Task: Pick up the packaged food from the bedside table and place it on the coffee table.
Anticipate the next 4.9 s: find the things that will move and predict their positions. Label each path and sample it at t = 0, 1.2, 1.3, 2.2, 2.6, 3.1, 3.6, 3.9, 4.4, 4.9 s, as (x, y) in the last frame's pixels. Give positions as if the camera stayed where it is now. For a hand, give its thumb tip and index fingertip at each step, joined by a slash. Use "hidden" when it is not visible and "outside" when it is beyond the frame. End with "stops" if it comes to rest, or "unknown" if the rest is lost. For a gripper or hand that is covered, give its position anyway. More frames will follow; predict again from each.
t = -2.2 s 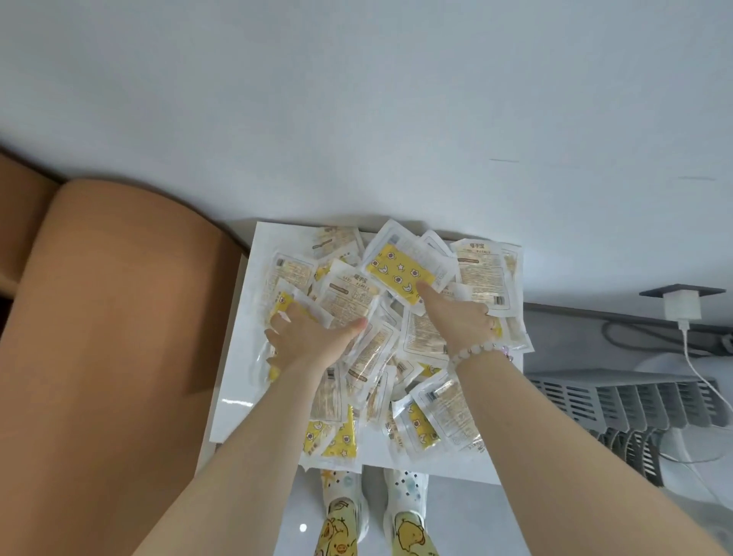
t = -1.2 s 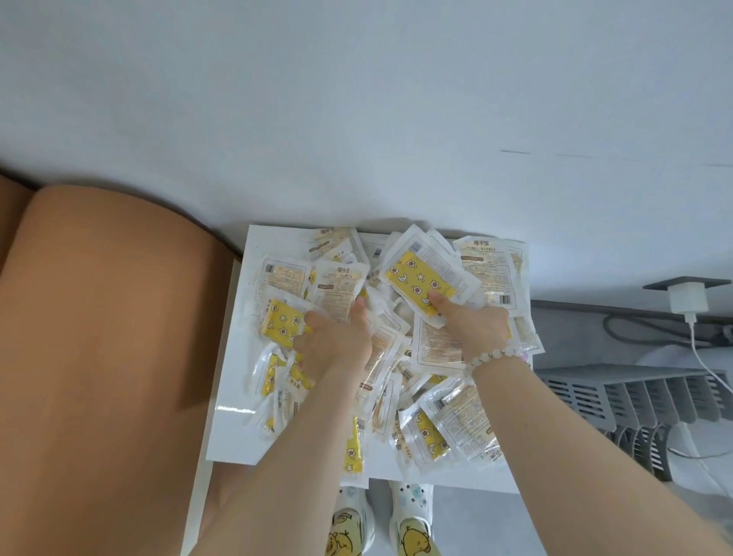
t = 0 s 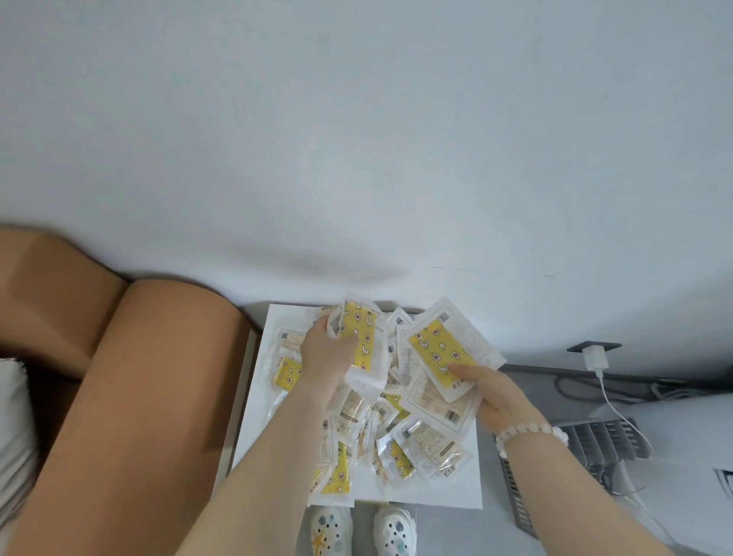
bunch of yellow and clear food packets: (447, 358) (702, 512) outside hidden hidden hidden hidden hidden hidden hidden
bunch of yellow and clear food packets: (360, 336) (551, 384) (581, 421) outside hidden hidden hidden hidden hidden hidden
left hand: (352, 338)/(354, 320) (539, 387)/(544, 366) (568, 422)/(577, 397) unknown
right hand: (440, 371)/(440, 362) (664, 508)/(654, 467) outside/(686, 524) unknown

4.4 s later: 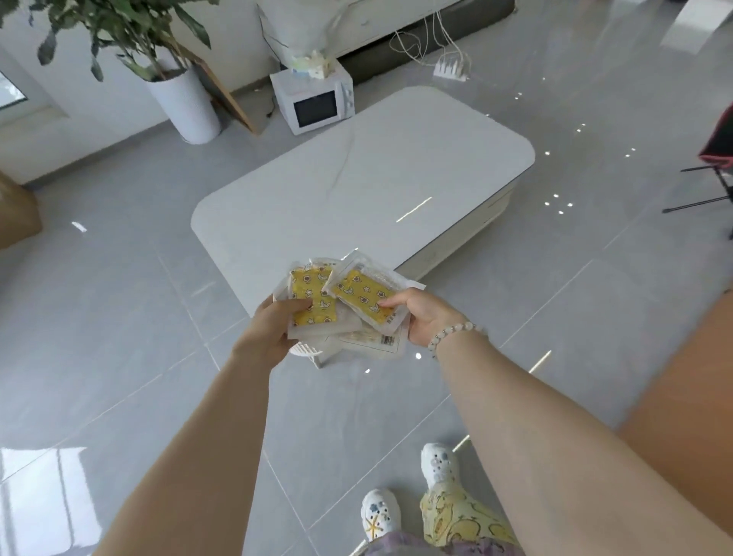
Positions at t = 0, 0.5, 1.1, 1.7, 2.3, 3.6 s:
bunch of yellow and clear food packets: (368, 299) (443, 245) (460, 194) (439, 170) (423, 222) (411, 237)
bunch of yellow and clear food packets: (313, 298) (390, 238) (410, 194) (397, 182) (392, 249) (390, 261)
left hand: (312, 305)/(314, 288) (415, 222)/(412, 211) (438, 162)/(435, 158) (414, 135)/(413, 135) (405, 203)/(400, 205) (394, 225)/(380, 233)
right hand: (375, 309)/(369, 303) (470, 235)/(462, 229) (487, 167)/(484, 161) (450, 134)/(445, 132) (432, 196)/(426, 197) (426, 212)/(426, 205)

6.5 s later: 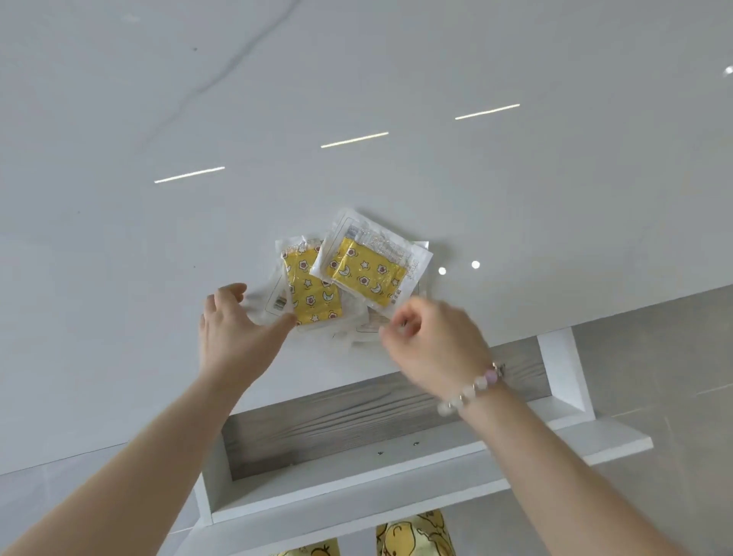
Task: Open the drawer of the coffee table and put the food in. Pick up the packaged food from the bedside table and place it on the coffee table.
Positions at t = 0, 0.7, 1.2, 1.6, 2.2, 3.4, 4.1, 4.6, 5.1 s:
bunch of yellow and clear food packets: (370, 267) (357, 301) (357, 472) (324, 424) (325, 405) hidden hidden hidden hidden
bunch of yellow and clear food packets: (309, 284) (306, 282) (303, 457) (281, 428) (278, 415) hidden hidden hidden hidden

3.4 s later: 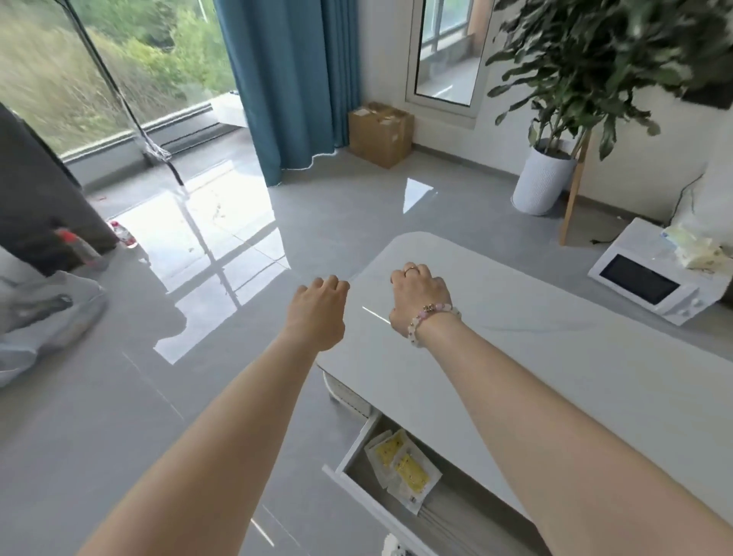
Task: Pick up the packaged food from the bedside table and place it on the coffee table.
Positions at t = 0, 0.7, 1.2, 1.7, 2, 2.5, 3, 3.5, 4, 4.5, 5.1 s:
left hand: (336, 308)/(342, 282) outside outside unknown
right hand: (398, 300)/(395, 274) outside outside outside unknown

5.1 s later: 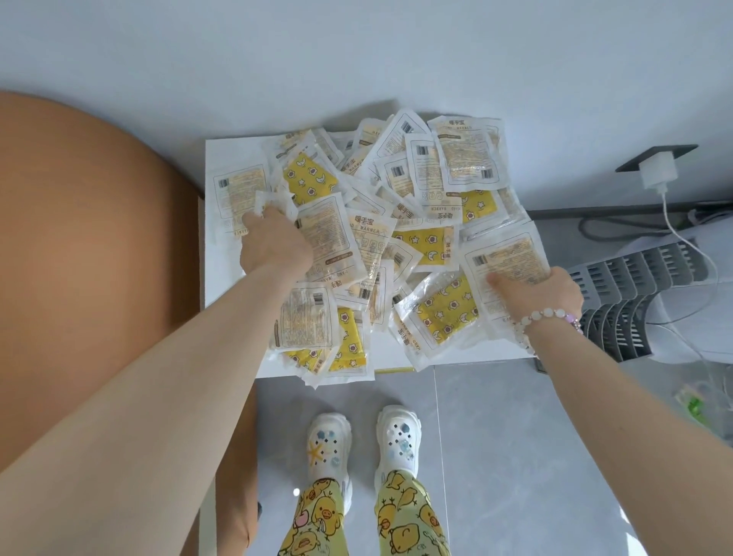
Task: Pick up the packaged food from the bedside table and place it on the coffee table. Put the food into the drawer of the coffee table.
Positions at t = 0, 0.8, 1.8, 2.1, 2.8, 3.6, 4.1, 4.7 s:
handful of yellow and clear snack packets: (273, 212) (292, 89) hidden hidden hidden hidden hidden hidden
handful of beige and yellow snack packets: (508, 268) (641, 211) hidden hidden hidden hidden hidden hidden
left hand: (285, 233)/(267, 213) (253, 67)/(244, 62) unknown
right hand: (488, 268)/(527, 280) (679, 151)/(654, 218) unknown

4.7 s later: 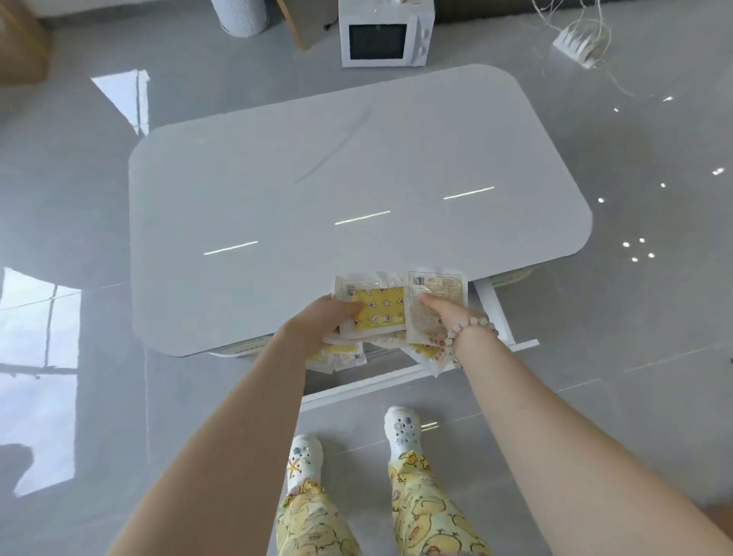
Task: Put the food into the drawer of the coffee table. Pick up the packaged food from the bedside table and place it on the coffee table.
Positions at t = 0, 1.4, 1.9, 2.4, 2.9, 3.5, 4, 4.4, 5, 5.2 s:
handful of yellow and clear snack packets: (374, 307) (338, 341) (340, 340) (341, 339) (344, 336) (344, 336) hidden hidden hidden hidden
handful of beige and yellow snack packets: (435, 312) (373, 344) (377, 341) (379, 342) (366, 334) (366, 334) hidden hidden hidden hidden
left hand: (363, 303)/(364, 310) (354, 350)/(349, 354) (358, 352)/(350, 354) (361, 358)/(346, 357) (348, 329)/(347, 315) (91, 257)/(16, 210) outside unknown
right hand: (415, 284)/(433, 306) (371, 344)/(380, 347) (379, 346)/(394, 340) (379, 349)/(399, 340) (371, 329)/(373, 316) (164, 211)/(122, 149) outside unknown

